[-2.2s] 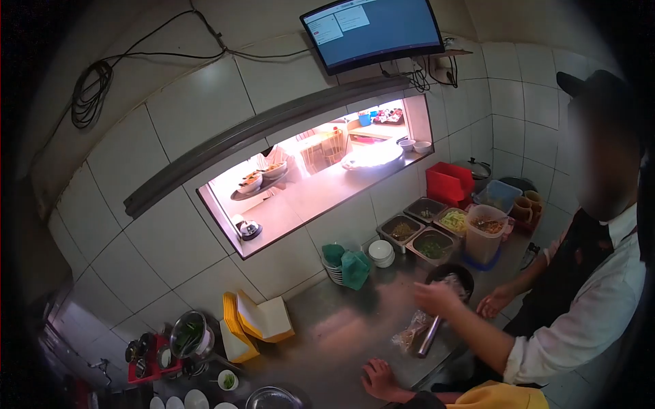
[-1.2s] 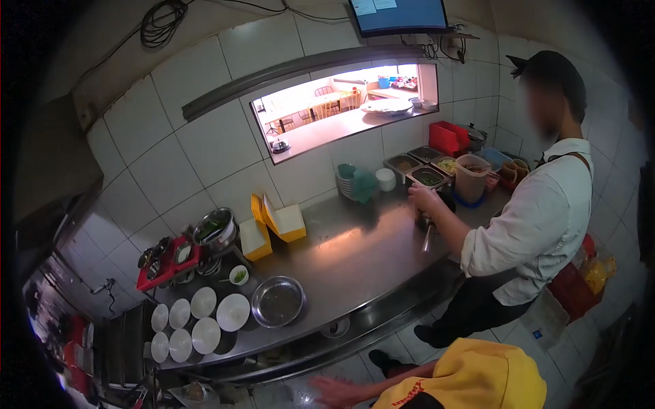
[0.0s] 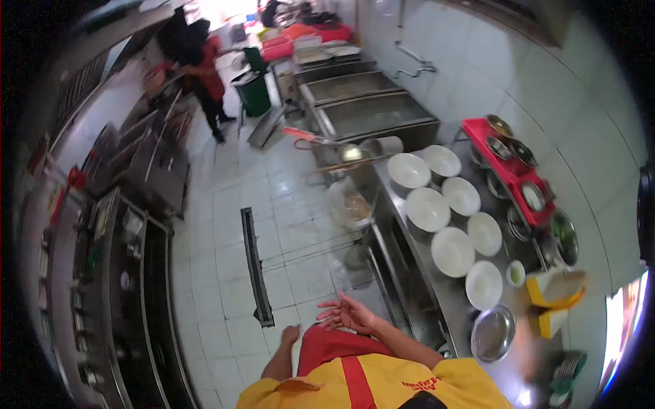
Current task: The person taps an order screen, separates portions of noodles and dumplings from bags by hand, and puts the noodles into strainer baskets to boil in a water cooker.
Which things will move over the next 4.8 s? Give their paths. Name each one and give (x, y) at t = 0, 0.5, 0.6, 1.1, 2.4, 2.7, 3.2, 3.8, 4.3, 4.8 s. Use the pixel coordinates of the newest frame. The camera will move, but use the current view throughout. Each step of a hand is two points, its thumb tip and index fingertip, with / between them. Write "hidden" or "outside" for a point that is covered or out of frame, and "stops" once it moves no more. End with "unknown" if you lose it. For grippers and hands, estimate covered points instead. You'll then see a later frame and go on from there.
clear plastic noodle bag: hidden (345, 53) (345, 53) (345, 53) (345, 53) (345, 53) (345, 53) (345, 53) (351, 60) (323, 31)
white paper label: hidden hidden hidden hidden hidden hidden hidden (330, 30) (349, 48) (317, 21)
left hand: (299, 326)/(296, 329) (252, 298)/(253, 305) (246, 268)/(246, 273) (231, 162)/(233, 166) (228, 118)/(227, 122) (232, 109)/(231, 113) (242, 105)/(241, 109) (279, 73)/(279, 77) (290, 49)/(290, 51) (312, 40)/(316, 38)
right hand: (345, 291)/(323, 302) (370, 299)/(373, 297) (353, 281)/(359, 283) (308, 218)/(314, 227) (304, 138)/(305, 143) (298, 143)/(301, 149) (295, 127)/(294, 132) (300, 47)/(301, 49) (359, 52)/(362, 57) (325, 28)/(327, 28)

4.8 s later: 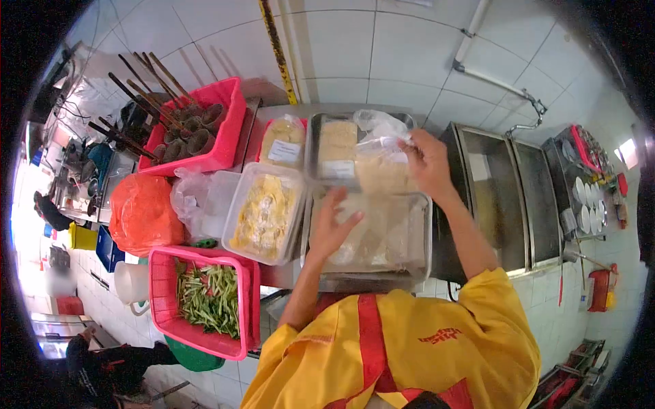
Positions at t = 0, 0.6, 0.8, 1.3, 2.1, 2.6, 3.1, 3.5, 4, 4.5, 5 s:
clear plastic noodle bag: (384, 158) (369, 245) (369, 245) (371, 262) (370, 253) (363, 256) (361, 243) (358, 234) (348, 235) (347, 236) (348, 230)
white paper label: (394, 153) (382, 227) (382, 227) hidden hidden hidden hidden (395, 262) stops
left hand: (357, 214)/(346, 193) (353, 261)/(356, 251) (353, 263)/(354, 253) (352, 257)/(357, 258) (344, 247)/(351, 247) (343, 244)/(350, 250) (338, 231)/(343, 244) (345, 246)/(346, 238) (332, 247)/(343, 244) (327, 246)/(337, 246) (320, 236)/(332, 233)
right hand: (398, 147)/(402, 143) (394, 266)/(391, 254) (393, 265)/(387, 262) (393, 258)/(390, 258) (402, 234)/(387, 233) (376, 245)/(377, 247) (383, 228)/(380, 234) (396, 221)/(387, 222) (381, 234)/(383, 236) (377, 239)/(379, 246) (386, 231)/(389, 239)

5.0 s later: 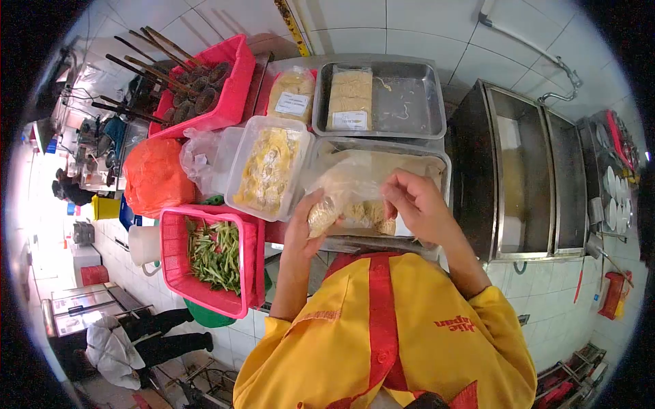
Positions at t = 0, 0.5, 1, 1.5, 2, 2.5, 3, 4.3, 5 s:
clear plastic noodle bag: (348, 186) (354, 184) (364, 177) (366, 170) (393, 175) (402, 153) (392, 152) (420, 104) (400, 103)
left hand: (315, 191)/(331, 189) (337, 181)/(345, 172) (352, 168)/(353, 159) (361, 174)/(366, 164) (365, 154)/(365, 150) (389, 135)/(385, 132) (380, 176)/(375, 146) (340, 157)/(353, 148) (379, 218)/(379, 209)
right hand: (385, 190)/(389, 199) (395, 180)/(397, 192) (411, 165)/(410, 173) (399, 157)/(400, 168) (442, 151)/(443, 161) (430, 141)/(438, 125) (399, 148)/(393, 150) (418, 125)/(419, 94) (422, 191)/(427, 167)

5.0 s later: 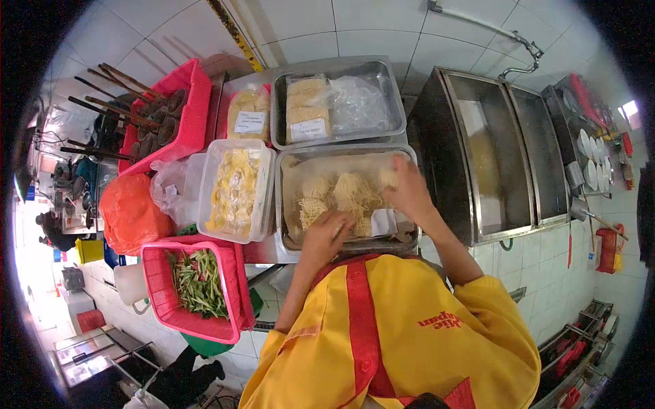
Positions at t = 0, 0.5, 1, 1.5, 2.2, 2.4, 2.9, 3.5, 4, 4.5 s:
white paper label: (383, 222) (334, 221) (287, 219) hidden hidden hidden hidden hidden hidden hidden
yellow noodle bundle: (389, 179) (372, 170) (358, 185) (361, 191) (370, 178) (368, 181) (367, 179) (374, 186) (368, 187) (351, 178)
yellow noodle bundle: (351, 189) (351, 189) (351, 189) (351, 189) (351, 189) (351, 189) (344, 189) (316, 166) (321, 171) (321, 171)
yellow noodle bundle: (353, 210) (353, 210) (353, 210) (353, 210) (353, 210) (353, 210) (353, 210) (353, 210) (354, 198) (346, 192)
left hand: (349, 224)/(348, 215) (379, 222)/(378, 207) (284, 223)/(279, 215) (166, 216)/(151, 213) (266, 212)/(254, 198) (272, 212)/(262, 200) (349, 196)/(344, 178) (315, 179)/(307, 157) (351, 196)/(349, 180) (335, 189)/(331, 175)
right hand: (390, 189)/(391, 165) (384, 178)/(381, 157) (378, 184)/(375, 164) (375, 183)/(374, 164) (378, 186)/(388, 159) (382, 189)/(386, 165) (381, 178)/(379, 158) (382, 191)/(381, 165) (384, 194)/(380, 163) (377, 187)/(373, 156)

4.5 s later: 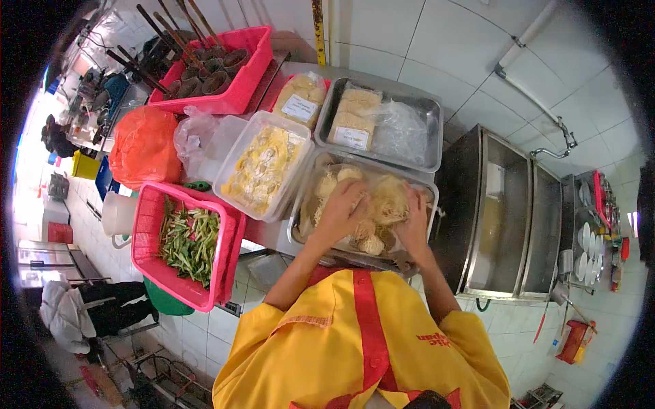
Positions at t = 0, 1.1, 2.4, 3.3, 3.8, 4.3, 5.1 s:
yellow noodle bundle: (389, 196) (389, 220) (408, 209) (410, 191) (399, 201) (407, 197) (407, 197)
yellow noodle bundle: (372, 244) (372, 244) (372, 244) (372, 244) (372, 244) (372, 244) (377, 228)
left hand: (365, 201)/(366, 187) (402, 217)/(406, 182) (404, 211)/(412, 169) (386, 195)/(398, 175) (376, 246)/(367, 216) (350, 237)/(352, 220) (314, 205)/(316, 198)
right hand: (400, 213)/(408, 184) (394, 214)/(413, 194) (411, 200)/(416, 183) (417, 210)/(418, 187) (404, 211)/(397, 200) (386, 230)/(386, 214) (380, 235)/(386, 213)

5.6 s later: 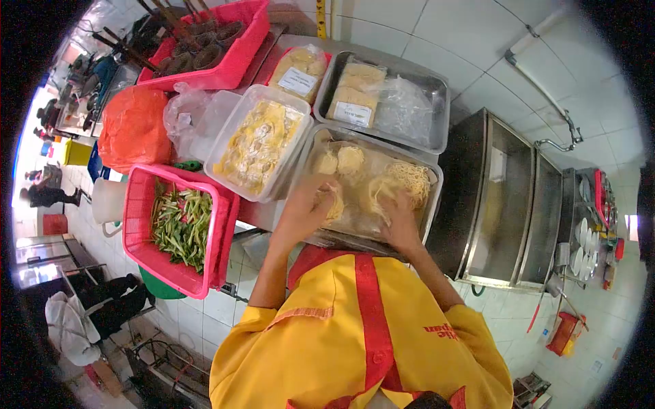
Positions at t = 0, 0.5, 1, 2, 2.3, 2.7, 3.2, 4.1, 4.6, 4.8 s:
yellow noodle bundle: (383, 194) (388, 214) (385, 215) (388, 214) (392, 215) (393, 203) (397, 212) (394, 212) (393, 210) (396, 205)
left hand: (328, 194)/(329, 185) (329, 197)/(330, 187) (328, 199)/(328, 188) (354, 213)/(360, 184) (372, 222)/(380, 191) (377, 217)/(385, 187) (383, 222)/(397, 197) (387, 218)/(397, 183) (384, 224)/(393, 196) (394, 228)/(407, 201)
right hand: (387, 216)/(384, 197) (388, 227)/(393, 196) (392, 225)/(395, 195) (400, 219)/(393, 185) (413, 236)/(409, 204) (393, 226)/(400, 195) (410, 222)/(414, 202) (409, 217)/(411, 202) (412, 222)/(426, 189) (397, 223)/(402, 199)

